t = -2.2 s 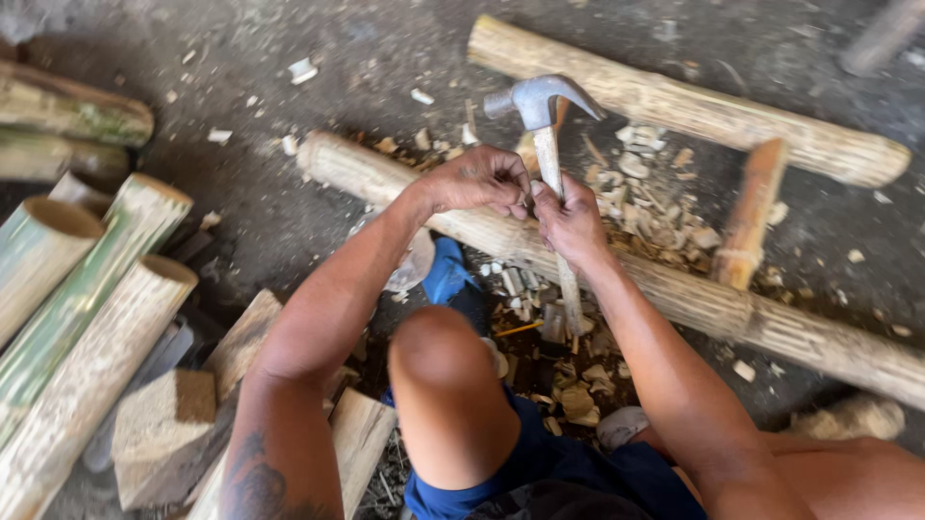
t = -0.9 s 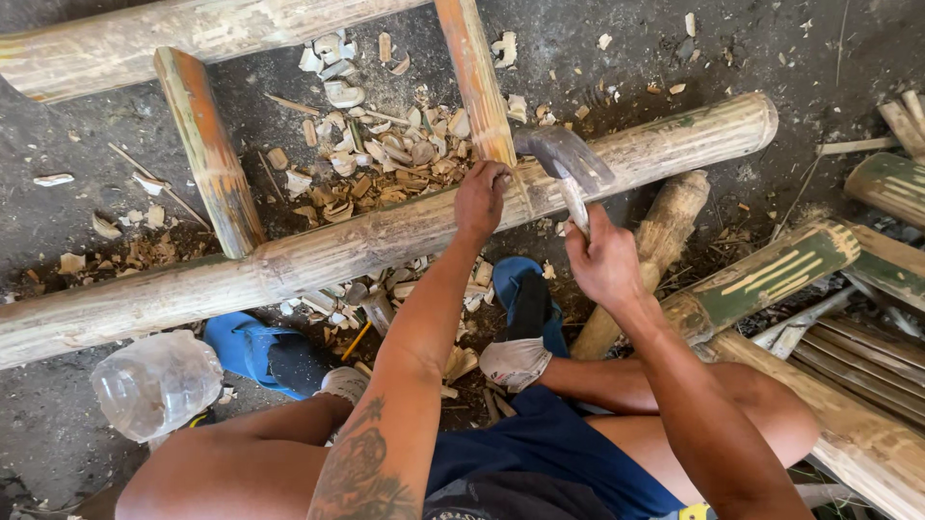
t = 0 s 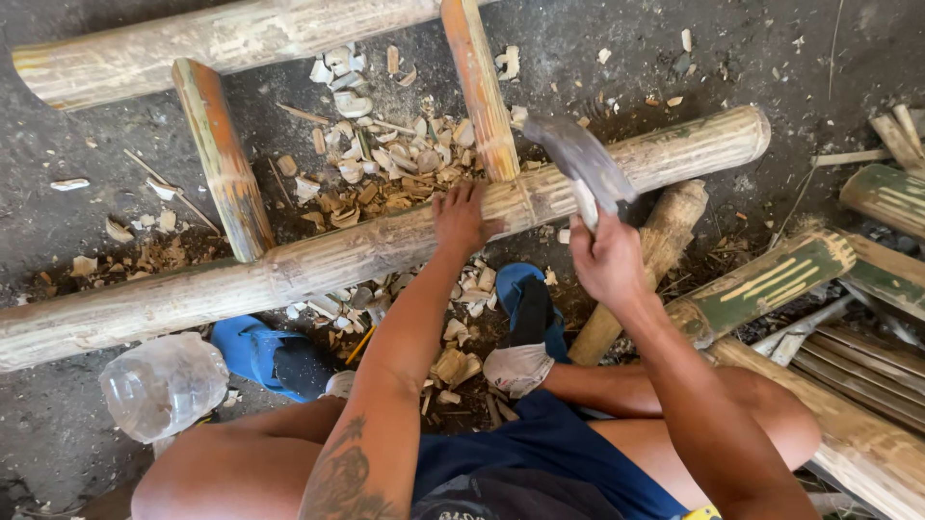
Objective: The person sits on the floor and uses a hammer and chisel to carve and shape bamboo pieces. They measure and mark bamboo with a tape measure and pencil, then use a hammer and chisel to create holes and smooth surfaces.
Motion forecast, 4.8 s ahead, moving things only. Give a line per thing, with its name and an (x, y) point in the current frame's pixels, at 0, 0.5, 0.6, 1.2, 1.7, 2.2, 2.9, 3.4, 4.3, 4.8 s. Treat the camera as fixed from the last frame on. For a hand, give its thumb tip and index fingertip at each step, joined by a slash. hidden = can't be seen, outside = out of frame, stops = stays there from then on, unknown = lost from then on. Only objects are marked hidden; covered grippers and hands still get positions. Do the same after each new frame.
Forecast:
claw hammer with wooden handle: (584, 195) (583, 223) (546, 206) (566, 183) (543, 188) (597, 180) (558, 173) (526, 66) outside outside
left hand: (505, 228)/(482, 179) (511, 229)/(490, 178) (509, 229)/(489, 181) (507, 227)/(490, 176) (509, 229)/(471, 173) (520, 168)/(521, 168) (531, 219)/(530, 205) (435, 6)/outside outside (493, 60)/(442, 46)
right hand: (585, 236)/(591, 214) (570, 226)/(573, 204) (553, 232)/(559, 222) (567, 211)/(572, 204) (556, 219)/(561, 221) (589, 205)/(589, 202) (541, 202)/(543, 204) (522, 61)/(512, 84) outside (504, 2)/outside

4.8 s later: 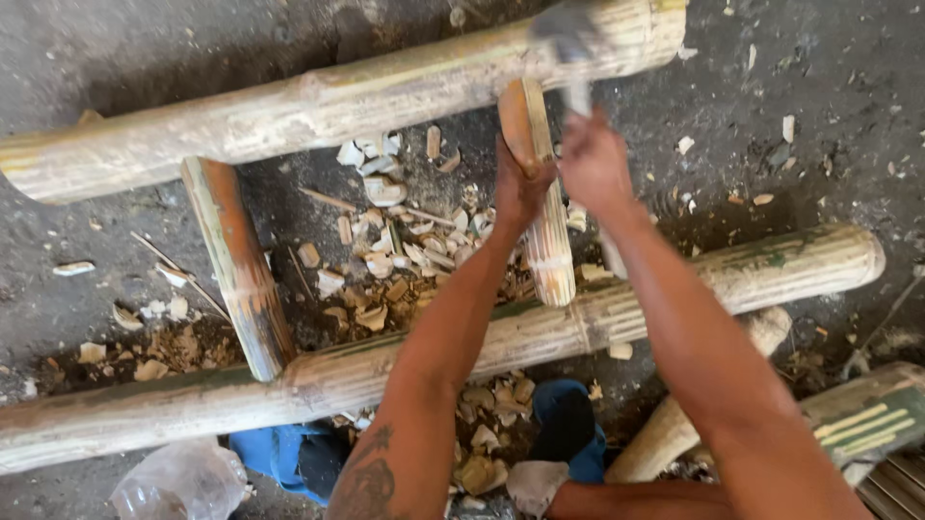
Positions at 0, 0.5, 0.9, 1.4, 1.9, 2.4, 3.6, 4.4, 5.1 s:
claw hammer with wooden handle: (578, 94) (574, 76) (571, 93) (497, 287) (509, 445) (533, 438) stops
ladder-like bamboo frame: (397, 368) (397, 368) (397, 368) (397, 368) (397, 368) (397, 368) (443, 354) (227, 451) outside
left hand: (557, 170)/(495, 138) (553, 166)/(492, 131) (554, 162)/(492, 128) (393, 244)/(379, 222) (231, 441)/(219, 392) (210, 496)/(183, 445) (371, 349)/(341, 349) outside/(242, 503) unknown
right hand: (586, 129)/(593, 105) (575, 112)/(571, 116) (571, 120)/(581, 113) (514, 330)/(526, 308) (470, 486)/(458, 460) outside (394, 430)/(400, 379) (306, 478)/(367, 382) outside

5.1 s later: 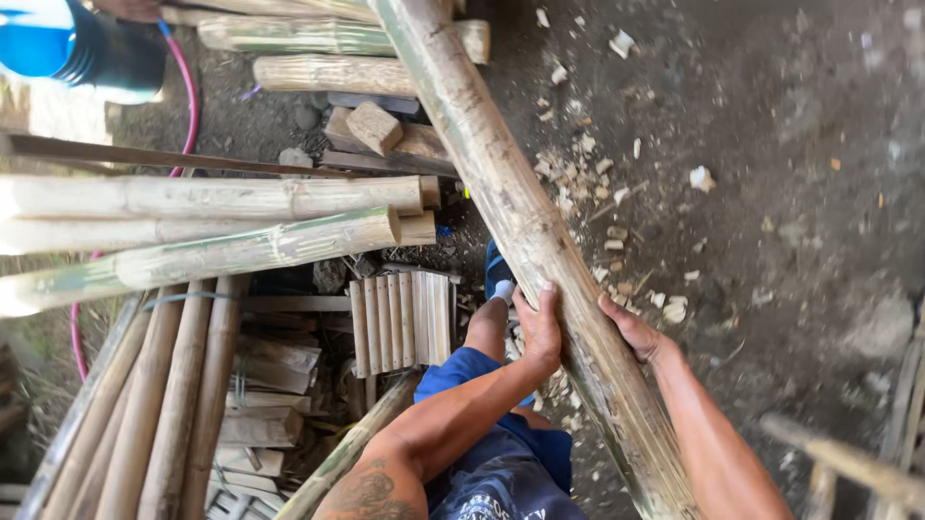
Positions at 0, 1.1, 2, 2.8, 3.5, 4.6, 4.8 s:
ladder-like bamboo frame: (542, 260) (422, 80) (344, 82) (212, 98) (145, 106) (171, 67) (171, 67)
left hand: (548, 286)/(526, 279) (427, 134)/(456, 100) (370, 135)/(400, 103) (373, 150)/(387, 119) (359, 165)/(358, 164) (467, 59)/(457, 52) (487, 85)/(482, 86)
right hand: (603, 298)/(580, 314) (419, 44)/(409, 39) (542, 98)/(509, 22) (328, 128)/(282, 86) (402, 147)/(382, 107) (465, 87)/(461, 93) (489, 92)/(490, 102)

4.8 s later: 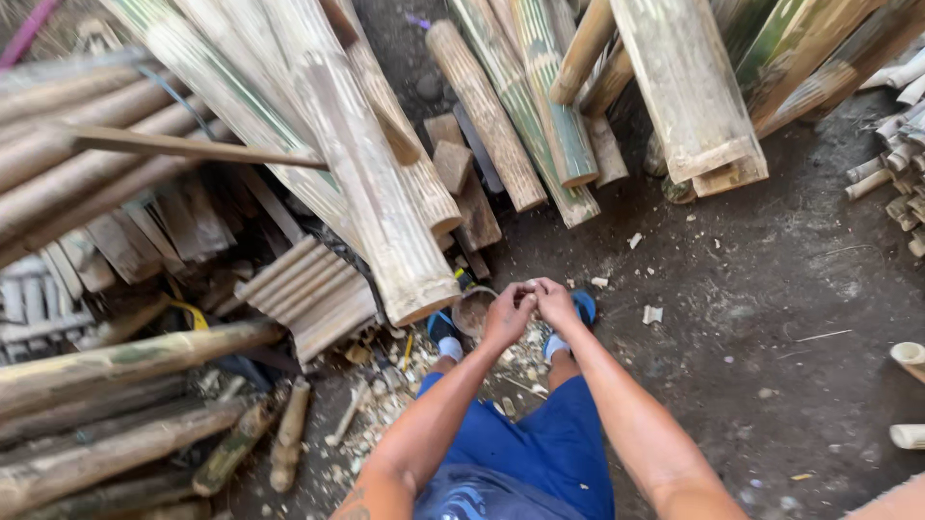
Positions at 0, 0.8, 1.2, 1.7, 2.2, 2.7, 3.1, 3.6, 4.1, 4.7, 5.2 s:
ladder-like bamboo frame: (347, 130) (281, 84) (323, 69) (370, 99) (321, 52) (335, 84) stops
green scraped bamboo pole: (520, 101) (520, 101) (520, 101) (520, 101) (520, 101) (520, 101) (520, 101) (519, 111) (489, 102) (480, 178) (455, 279)
left hand: (531, 294)/(529, 286) (398, 252)/(396, 239) (439, 204)/(427, 206) (497, 290)/(460, 272) (369, 198)/(378, 184) (466, 263)/(480, 263) (515, 242)/(520, 242) (510, 251)/(514, 251) (488, 208)/(520, 217) (505, 276)/(511, 278) (427, 306)/(432, 298)
right hand: (532, 284)/(526, 285) (407, 227)/(421, 226) (439, 197)/(464, 186) (508, 285)/(517, 245) (386, 175)/(414, 137) (491, 203)/(486, 204) (572, 234)/(580, 239) (585, 212)/(573, 220) (543, 214)/(534, 220) (493, 260)/(529, 242) (495, 366)/(472, 353)

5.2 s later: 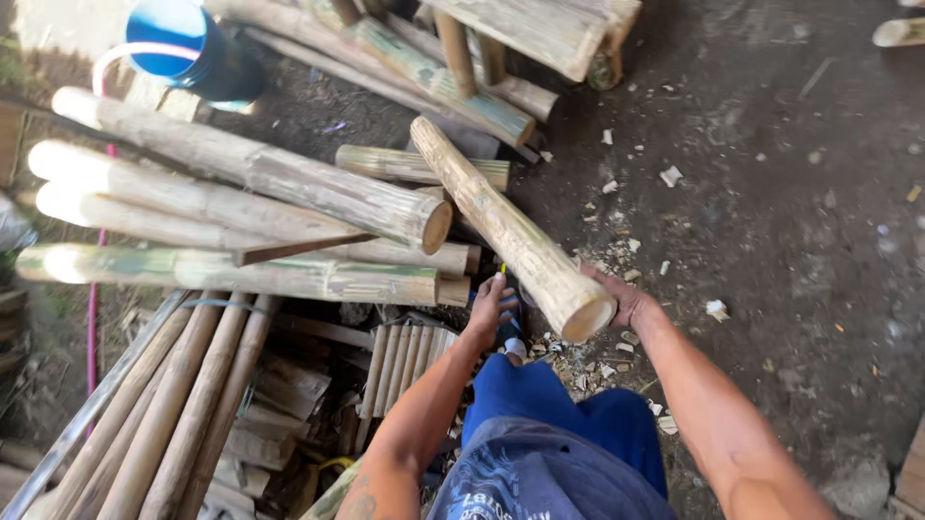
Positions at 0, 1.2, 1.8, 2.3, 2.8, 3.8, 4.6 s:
green scraped bamboo pole: (499, 220) (754, 506) outside (660, 506) (616, 469) (589, 421) (582, 424)
left hand: (500, 277)/(499, 277) (676, 431)/(675, 459) (676, 435)/(710, 413) (680, 504)/(720, 485) (641, 425)/(649, 384) (564, 386)/(601, 396) (580, 340)/(596, 337)
right hand: (582, 271)/(559, 285) outside outside (623, 419)/(669, 455) (588, 462)/(634, 477) (565, 432)/(602, 434) (517, 374)/(521, 367)

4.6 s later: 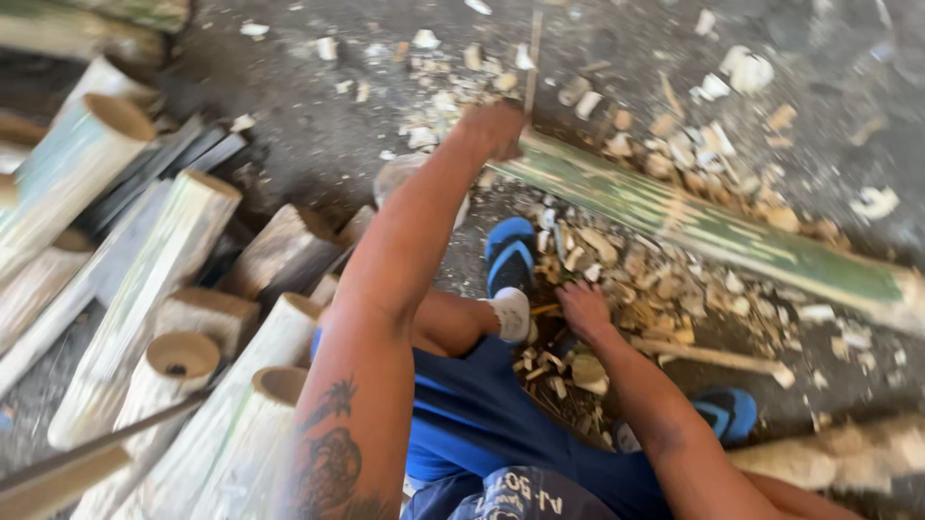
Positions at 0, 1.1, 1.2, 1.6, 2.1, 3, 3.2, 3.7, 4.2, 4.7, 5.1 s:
black and yellow tape measure: hidden (439, 183) (467, 168) (585, 179) (615, 237) (667, 247) (668, 246) (568, 191) (437, 137) (430, 133) (553, 177)
yellow pencil: (546, 309) (466, 141) (509, 124) (637, 156) (657, 222) (861, 287) (856, 286) (707, 201) (572, 182) (570, 200) (650, 223)
left hand: (519, 159)/(525, 128) (436, 198)/(439, 156) (461, 177)/(470, 137) (593, 216)/(599, 165) (638, 258)/(637, 230) (715, 239)/(700, 232) (714, 238)/(702, 228) (601, 175)/(589, 163) (454, 114)/(440, 101) (446, 105)/(430, 99) (576, 164)/(570, 136)
right hand: (565, 304)/(558, 294) (457, 157)/(455, 158) (487, 153)/(483, 139) (598, 182)/(603, 170) (650, 235)/(655, 243) (836, 275)/(825, 279) (836, 270)/(818, 277) (705, 220)/(708, 202) (550, 169)/(552, 169) (550, 184)/(547, 188) (635, 211)/(631, 197)

